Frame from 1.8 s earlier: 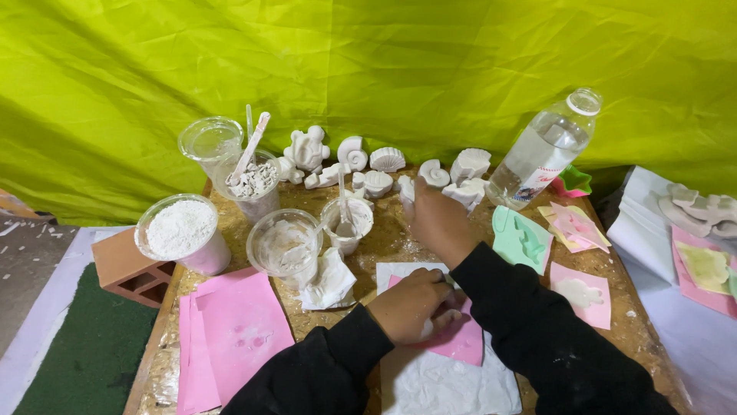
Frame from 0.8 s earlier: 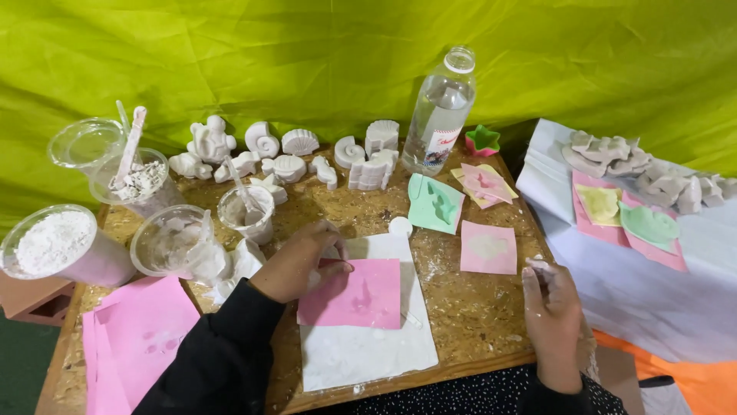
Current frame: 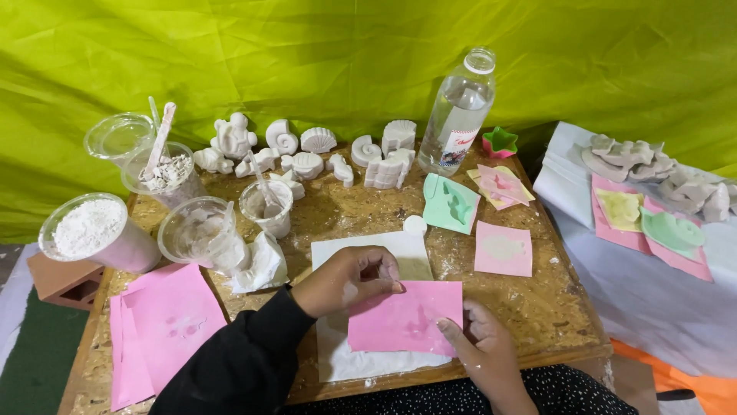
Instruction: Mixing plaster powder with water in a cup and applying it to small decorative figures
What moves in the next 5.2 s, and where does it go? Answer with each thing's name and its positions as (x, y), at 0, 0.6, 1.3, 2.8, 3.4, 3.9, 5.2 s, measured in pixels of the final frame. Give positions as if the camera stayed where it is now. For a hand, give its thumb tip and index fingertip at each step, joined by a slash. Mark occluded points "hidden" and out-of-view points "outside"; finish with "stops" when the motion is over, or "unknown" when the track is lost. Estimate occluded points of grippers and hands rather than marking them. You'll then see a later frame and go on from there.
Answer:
pink paper sheet: (405, 316) (187, 343) (318, 332) (442, 348) (481, 266) (466, 283) (521, 267)
pink silicone mold filled with plaster: (503, 249) (503, 249) (503, 249) (503, 249) (503, 249) hidden (516, 267)
left hand: (402, 290)/(393, 286) (129, 343)/(126, 330) (279, 319)/(277, 311) (411, 333)/(402, 319) (385, 312)/(386, 315) stops
right hand: (439, 322)/(441, 303) (502, 286)/(499, 274) (524, 256)/(536, 234) (464, 352)/(460, 331) (508, 295)/(495, 271) (444, 331)/(448, 285) (544, 272)/(542, 251)

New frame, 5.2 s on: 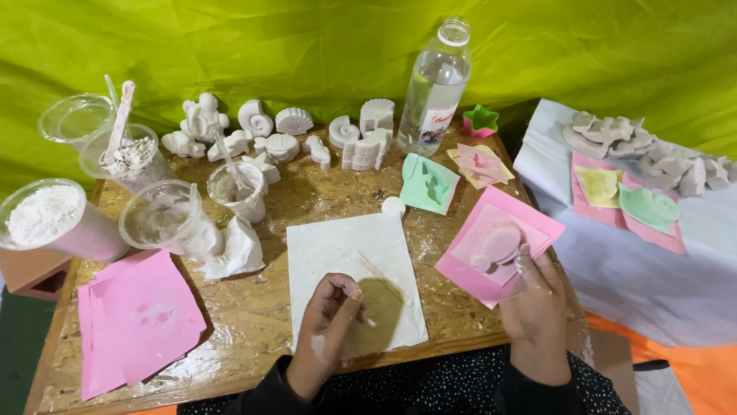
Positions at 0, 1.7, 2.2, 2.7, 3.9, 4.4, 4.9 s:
pink paper sheet: (500, 246) hidden (725, 219) hidden hidden hidden hidden
pink silicone mold filled with plaster: (495, 246) hidden (723, 209) hidden hidden hidden hidden
small plaster-coated mixing cup: (237, 189) (237, 189) (237, 189) (237, 189) (312, 210) (341, 316) (328, 322)
plaster-coated plastic spoon: (228, 163) (228, 163) (228, 163) (228, 163) (301, 195) (339, 353) (340, 358)
left hand: (357, 292)/(359, 297) (357, 287)/(357, 294) (361, 286)/(361, 294) (348, 300)/(347, 307) (227, 318)/(190, 308) (317, 341)/(313, 286) (306, 327)/(304, 305)

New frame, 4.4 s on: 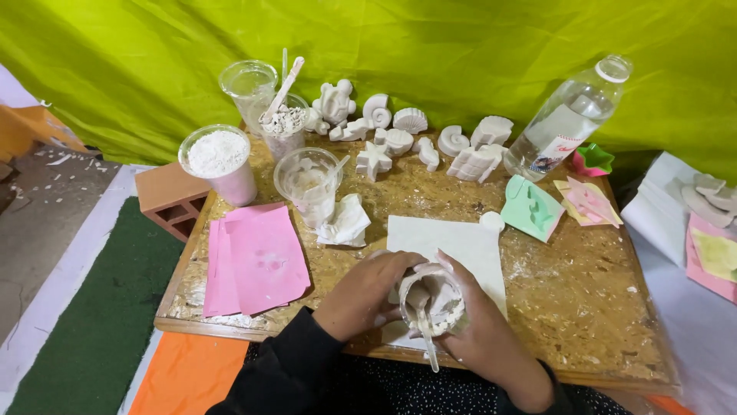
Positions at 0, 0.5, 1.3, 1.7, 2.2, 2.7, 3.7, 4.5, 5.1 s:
small plaster-coated mixing cup: (432, 300) (418, 302) (415, 308) (415, 315) (416, 307) (405, 320) (420, 298) (409, 292) (396, 262)
plaster-coated plastic spoon: (426, 332) (438, 334) (442, 341) (456, 333) (461, 322) (453, 330) (448, 315) (456, 311) (455, 312)
left hand: (407, 315)/(423, 263) (405, 300)/(413, 278) (408, 304)/(419, 280) (414, 305)/(420, 283) (412, 318)/(410, 287) (412, 333)/(405, 293) (413, 322)/(424, 267) (422, 331)/(420, 261) (414, 320)/(421, 284)
right hand: (419, 334)/(434, 254) (431, 337)/(435, 322) (440, 351)/(440, 345) (451, 333)/(454, 326) (466, 330)/(475, 326) (453, 336)/(459, 333) (443, 323)/(446, 317) (462, 317)/(468, 310) (460, 319)/(465, 312)

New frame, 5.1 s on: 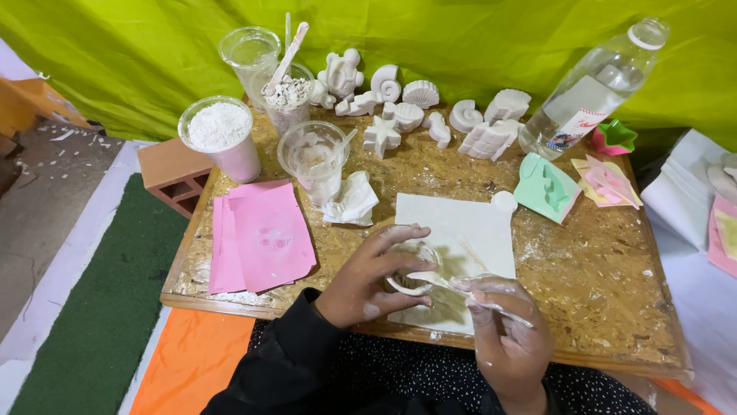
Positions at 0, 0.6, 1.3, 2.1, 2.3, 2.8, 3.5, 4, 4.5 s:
plaster-coated plastic spoon: (466, 295) (465, 288) (478, 276) (475, 231) (477, 227) (470, 243) (474, 250) (481, 255) (505, 279)
left hand: (426, 303)/(434, 266) (412, 287)/(417, 257) (419, 260)/(424, 249) (412, 233)/(413, 218) (408, 221)/(406, 217) (401, 220)/(401, 215) (405, 223)/(402, 214) (400, 305)/(418, 206) (399, 253)/(406, 231)
right hand: (474, 303)/(480, 296) (474, 298)/(481, 291) (488, 287)/(501, 278) (497, 238)/(507, 234) (499, 232)/(509, 225) (449, 240)/(456, 224) (453, 245)/(465, 237) (464, 252)/(475, 244) (491, 275)/(502, 270)

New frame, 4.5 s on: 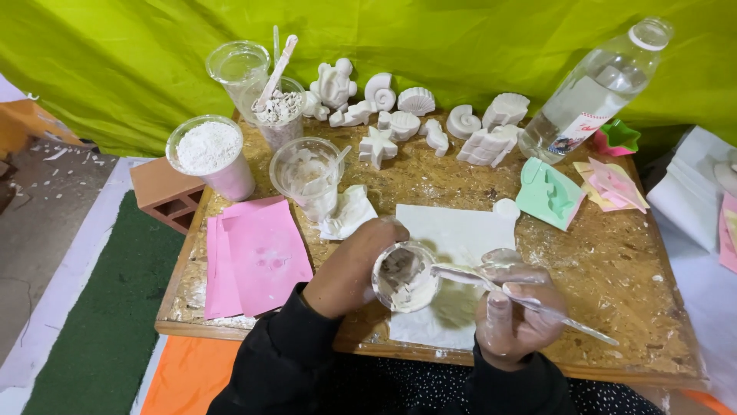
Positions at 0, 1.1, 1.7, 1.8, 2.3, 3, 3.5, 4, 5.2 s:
small plaster-coated mixing cup: (405, 277) (263, 141) (262, 72) (265, 76) (274, 84) (275, 64) (217, 38) (258, 177) (414, 270)
plaster-coated plastic spoon: (515, 297) (559, 289) (590, 311) (591, 312) (597, 320) (618, 317) (596, 312) (591, 365) (618, 341)
left hand: (403, 271)/(409, 247) (296, 175)/(236, 144) (282, 88)/(220, 59) (294, 85)/(226, 62) (306, 59)/(240, 51) (282, 39)/(234, 44) (199, 52)/(176, 50) (301, 238)/(298, 192) (404, 323)/(370, 228)
right hand: (500, 293)/(511, 288) (533, 272)/(553, 266) (526, 264)/(542, 258) (526, 264)/(541, 258) (526, 264)/(537, 257) (524, 260)/(537, 256) (524, 257)/(537, 252) (529, 261)/(544, 254) (538, 272)/(566, 259)

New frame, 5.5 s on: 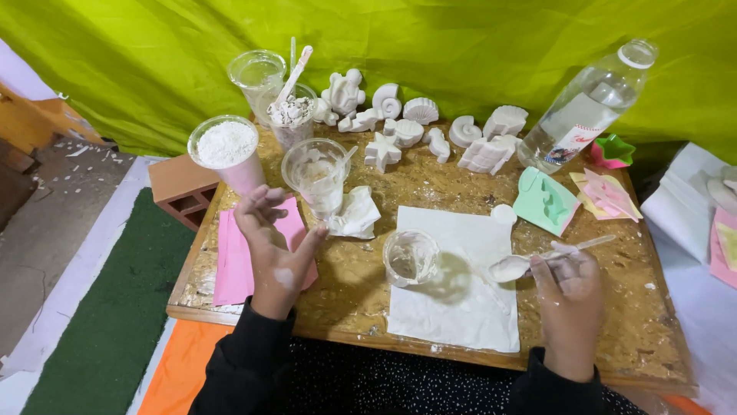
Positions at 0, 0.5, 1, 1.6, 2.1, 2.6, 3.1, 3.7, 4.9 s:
plaster-coated plastic spoon: (549, 256) (501, 230) stops
clear plastic cup with plaster residue: (318, 174) (319, 173) (369, 206) (412, 220) (400, 221) (401, 218) (403, 216) (398, 207) (378, 186)
clear plastic spoon: (342, 163) (346, 159) (405, 232) (426, 241) (419, 228) (407, 255) (426, 236) (448, 229) (498, 270)
left hand: (323, 230)/(272, 192) (354, 191)/(283, 148) (364, 240)/(342, 175) (404, 226)/(406, 222) (392, 221)/(382, 210) (387, 212)/(384, 198) (364, 213)/(390, 183) (384, 224)/(385, 174) (366, 201)/(358, 154)
right hand: (532, 261)/(560, 247) (519, 259)/(530, 245) (517, 278)/(528, 258) (443, 273)/(444, 257) (434, 267)/(433, 253) (426, 270)/(424, 254) (469, 247)/(468, 233) (503, 244)/(503, 229) (544, 303)/(548, 295)

